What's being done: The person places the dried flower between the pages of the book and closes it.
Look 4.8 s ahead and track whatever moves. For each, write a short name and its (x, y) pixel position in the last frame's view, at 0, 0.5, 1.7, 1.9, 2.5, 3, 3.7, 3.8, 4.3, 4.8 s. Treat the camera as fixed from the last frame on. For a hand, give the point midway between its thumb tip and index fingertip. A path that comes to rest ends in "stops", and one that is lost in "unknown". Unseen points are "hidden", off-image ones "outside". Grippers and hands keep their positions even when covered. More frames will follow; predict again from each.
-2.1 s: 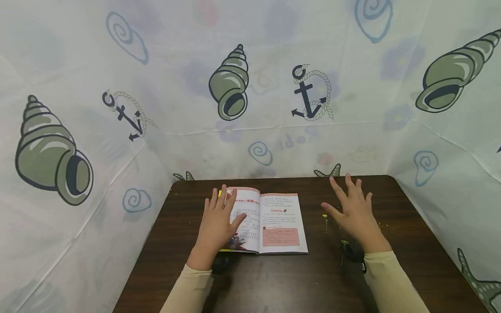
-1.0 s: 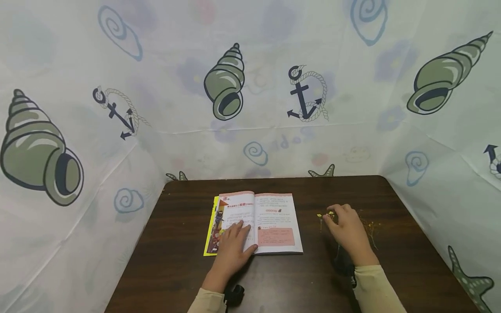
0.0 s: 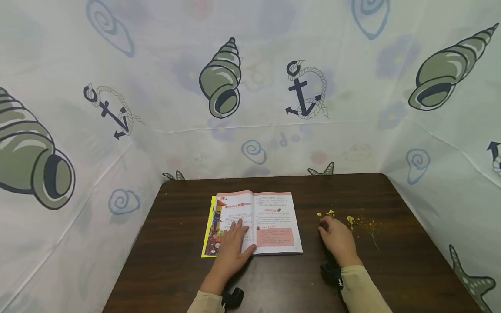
small yellow dried flower: (319, 217) (315, 222) (312, 226) (312, 226) (310, 230) (310, 230) (306, 225) (301, 225) (277, 224) (264, 217)
right hand: (313, 225) (312, 227) (313, 231) (314, 231) (309, 228) (310, 231) (304, 222) (299, 220) (276, 218) (261, 216)

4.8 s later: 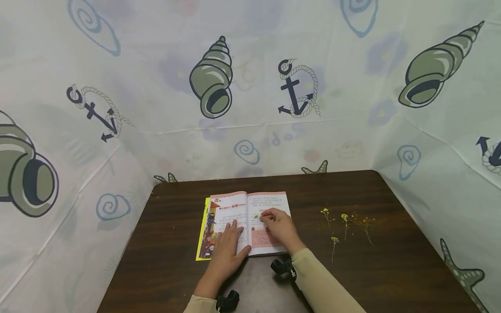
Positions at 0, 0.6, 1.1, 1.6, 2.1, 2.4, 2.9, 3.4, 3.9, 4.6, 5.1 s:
right hand: (255, 217) (256, 224) (254, 225) (272, 233) (280, 235) (281, 236) (279, 235) (283, 224) (280, 230) (279, 227) (256, 238)

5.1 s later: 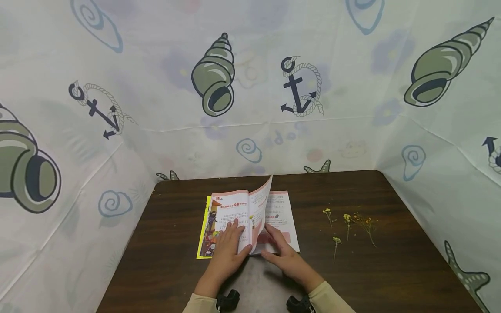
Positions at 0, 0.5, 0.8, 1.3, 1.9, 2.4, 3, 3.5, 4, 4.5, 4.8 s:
left hand: (242, 236) (239, 235) (240, 237) (223, 228) (214, 225) (221, 233) (242, 238) stops
right hand: (257, 237) (247, 251) (244, 255) (242, 261) unknown

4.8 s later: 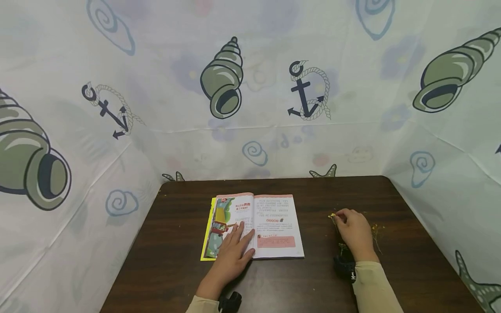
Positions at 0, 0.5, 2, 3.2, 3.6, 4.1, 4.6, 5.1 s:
branched yellow dried flower: (333, 217) (333, 218) (322, 218) (297, 218) (267, 217) (259, 224) stops
right hand: (328, 216) (326, 222) (322, 224) (294, 221) (263, 223) (258, 235) (255, 237) (263, 238)

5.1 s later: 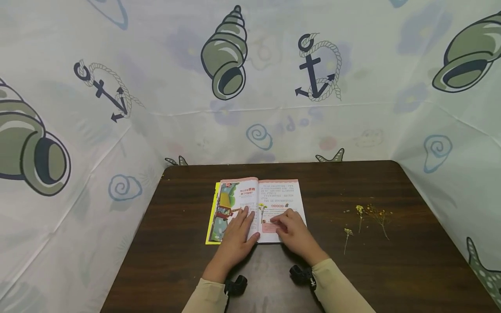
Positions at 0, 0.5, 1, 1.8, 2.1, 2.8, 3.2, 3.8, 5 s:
right hand: (268, 225) (290, 229) (292, 228) (289, 228) (290, 224) (289, 224) (288, 217) (267, 230) (254, 248)

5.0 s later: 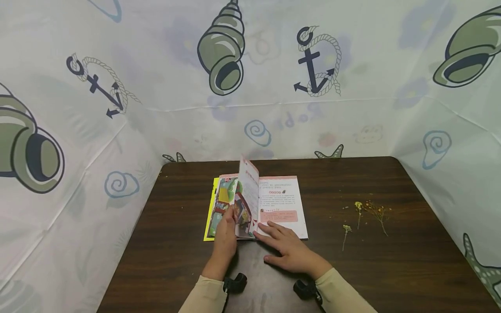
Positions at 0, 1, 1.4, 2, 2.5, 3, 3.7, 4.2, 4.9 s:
pale dried flower with long stem: (346, 234) (346, 234) (346, 234) (346, 234) (346, 234) (344, 232) (336, 222) (333, 223) (331, 214)
left hand: (229, 211) (237, 222) (249, 220) (253, 220) stops

